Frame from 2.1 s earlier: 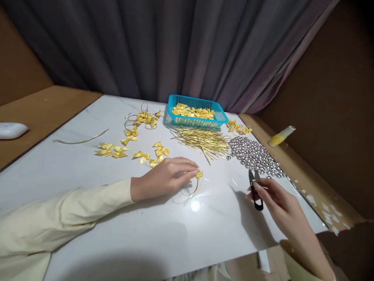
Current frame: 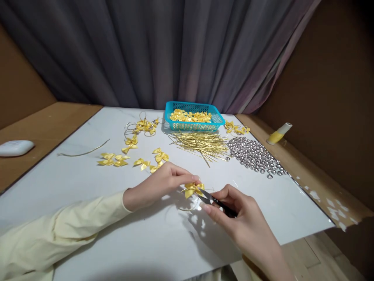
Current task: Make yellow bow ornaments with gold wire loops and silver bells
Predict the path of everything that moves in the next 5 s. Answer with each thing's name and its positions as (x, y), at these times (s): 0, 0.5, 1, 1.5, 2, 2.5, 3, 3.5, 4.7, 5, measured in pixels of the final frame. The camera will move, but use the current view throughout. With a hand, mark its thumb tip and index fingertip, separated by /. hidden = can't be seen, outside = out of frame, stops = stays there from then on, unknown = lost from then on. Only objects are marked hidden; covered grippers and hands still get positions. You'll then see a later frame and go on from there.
yellow ribbon bow with silver bell: (193, 190) (191, 193) (190, 195) (190, 194) (189, 195) (188, 192) (187, 191) (191, 185) (202, 200) (202, 199)
black thread snips: (216, 203) (209, 198) (209, 198) (208, 197) (206, 197) (204, 196) (202, 194) (207, 194) (230, 189) (236, 192)
gold wire tie: (185, 209) (184, 211) (186, 212) (186, 211) (185, 210) (183, 211) (181, 210) (186, 200) (191, 215) (195, 215)
left hand: (201, 178)/(202, 189) (202, 183)/(201, 198) (202, 184)/(201, 198) (202, 181)/(202, 194) (199, 182)/(200, 193) (195, 180)/(200, 187) (194, 177)/(200, 184) (194, 169)/(199, 175) (199, 192)/(199, 198) (201, 193)/(200, 198)
right hand: (203, 203)/(213, 209) (199, 198)/(210, 206) (198, 198)/(208, 207) (199, 196)/(212, 207) (197, 198)/(210, 207) (196, 197)/(212, 207) (195, 195)/(206, 205) (201, 195)/(210, 204) (225, 191)/(223, 186) (209, 202)/(202, 203)

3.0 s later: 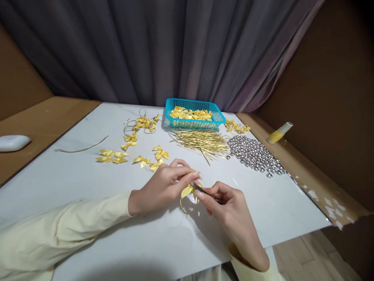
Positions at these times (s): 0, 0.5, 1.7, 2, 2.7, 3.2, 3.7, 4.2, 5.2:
yellow ribbon bow with silver bell: (189, 190) (194, 183) (204, 198) (204, 197) (210, 193) (201, 190) (203, 196) (205, 196) (205, 194)
black thread snips: (206, 193) (211, 193) (234, 188) (243, 190) stops
gold wire tie: (183, 208) (188, 198) (192, 213) (196, 214) (218, 188) (213, 185) (210, 194) (214, 190) (216, 185)
left hand: (196, 176)/(202, 182) (197, 168)/(201, 174) (201, 191)/(201, 196) (203, 192)/(201, 196) (205, 188)/(207, 193) (207, 191)/(199, 194) (207, 191)/(202, 199) (208, 190)/(204, 201) (205, 193)/(207, 190)
right hand: (197, 193)/(208, 204) (204, 194)/(212, 202) (227, 189)/(225, 184) (210, 200)/(204, 201) (216, 194)/(211, 201) (219, 190)/(218, 182) (209, 200)/(206, 198) (213, 198)/(211, 189) (215, 199)/(211, 195)

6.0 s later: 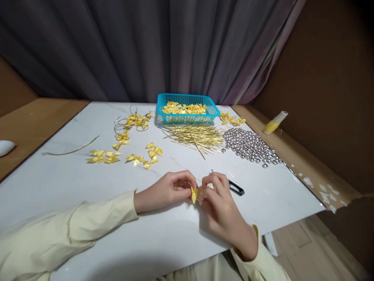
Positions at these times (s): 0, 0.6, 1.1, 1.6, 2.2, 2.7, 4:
gold wire tie: (202, 189) (195, 202) (197, 204) (197, 206) (202, 200) (200, 199) (204, 193)
left hand: (194, 191)/(196, 189) (193, 186)/(197, 182) (195, 191)/(198, 185) (196, 184)/(200, 186) (196, 187)/(200, 185) (199, 185)/(198, 187) (199, 185)/(198, 185)
right hand: (207, 202)/(200, 203) (206, 192)/(201, 189) (204, 192)/(200, 190) (204, 193)/(202, 193) (206, 190)/(201, 192) (216, 188)/(205, 190) (210, 183)/(212, 199)

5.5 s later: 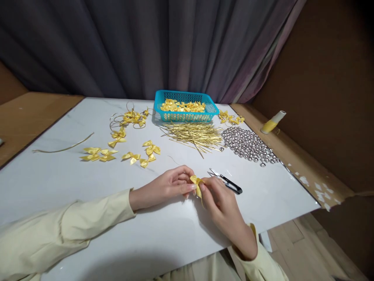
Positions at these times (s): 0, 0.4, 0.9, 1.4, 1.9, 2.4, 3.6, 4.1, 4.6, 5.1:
yellow ribbon bow with silver bell: (196, 186) (195, 192) (187, 178) (192, 193) (184, 175) (188, 183) (188, 184) (191, 192) (195, 201) (198, 201)
gold wire tie: hidden hidden (205, 185) (206, 185) (207, 185) (197, 180) stops
left hand: (196, 186)/(196, 184) (198, 182)/(195, 190) (190, 170)/(185, 177) (194, 186)/(191, 193) (186, 169)/(182, 176) (190, 176)/(185, 184) (191, 178)/(182, 190) (193, 185)/(186, 197) (192, 186)/(196, 190) (196, 197)/(193, 209)
right hand: (203, 189)/(198, 190) (203, 191)/(197, 191) (230, 183)/(233, 174) (194, 202)/(195, 207) (217, 195)/(221, 212) (218, 173)/(214, 163) (181, 203)/(194, 194) (199, 193)/(196, 195) (200, 192)/(202, 193) (201, 191)/(205, 188)

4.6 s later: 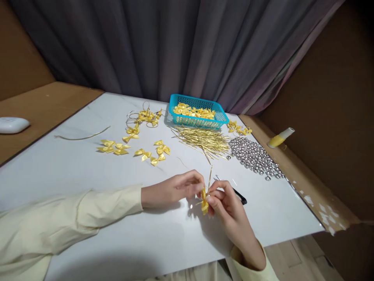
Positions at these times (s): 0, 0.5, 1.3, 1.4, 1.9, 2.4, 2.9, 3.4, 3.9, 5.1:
yellow ribbon bow with silver bell: (204, 201) (208, 202) (206, 204) (205, 202) (204, 198) (205, 197) (203, 193) (201, 193) (202, 194) (211, 209)
black thread snips: (235, 192) (235, 192) (231, 187) (231, 188) (239, 187) (236, 212) (220, 213) (218, 212) (212, 226) (242, 187)
left hand: (203, 187)/(206, 192) (207, 198)/(202, 209) (205, 199)/(194, 211) (203, 199)/(194, 212) (202, 196)/(196, 208) (202, 195)/(196, 206) (200, 193)/(190, 203) (200, 194)/(188, 205) (202, 194)/(192, 205) (197, 206)/(209, 210)
right hand: (210, 194)/(210, 195) (212, 192)/(215, 190) (225, 186)/(223, 185) (228, 190)/(226, 183) (248, 193)/(241, 192) (232, 222)/(229, 201) (220, 222)/(218, 203) (217, 222)/(215, 205) (211, 236)/(204, 217) (224, 205)/(214, 196)

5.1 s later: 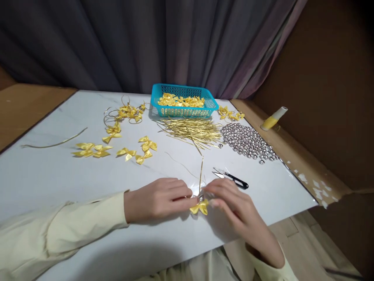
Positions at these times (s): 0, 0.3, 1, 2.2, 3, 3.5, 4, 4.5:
yellow ribbon bow with silver bell: (200, 206) (200, 208) (195, 198) (196, 187) (196, 189) (196, 187) (195, 187) (194, 184)
left hand: (185, 205)/(199, 208) (186, 204)/(198, 206) (193, 192)/(185, 212) (193, 195)/(191, 208) (191, 196)/(197, 198) (193, 197)/(196, 202) (194, 192)/(198, 201) (190, 192)/(187, 204)
right hand: (213, 200)/(203, 193) (209, 202)/(200, 202) (206, 201)/(199, 193) (205, 198)/(201, 191) (202, 198)/(195, 193) (199, 197)/(194, 199) (204, 194)/(199, 196) (201, 193)/(194, 189)

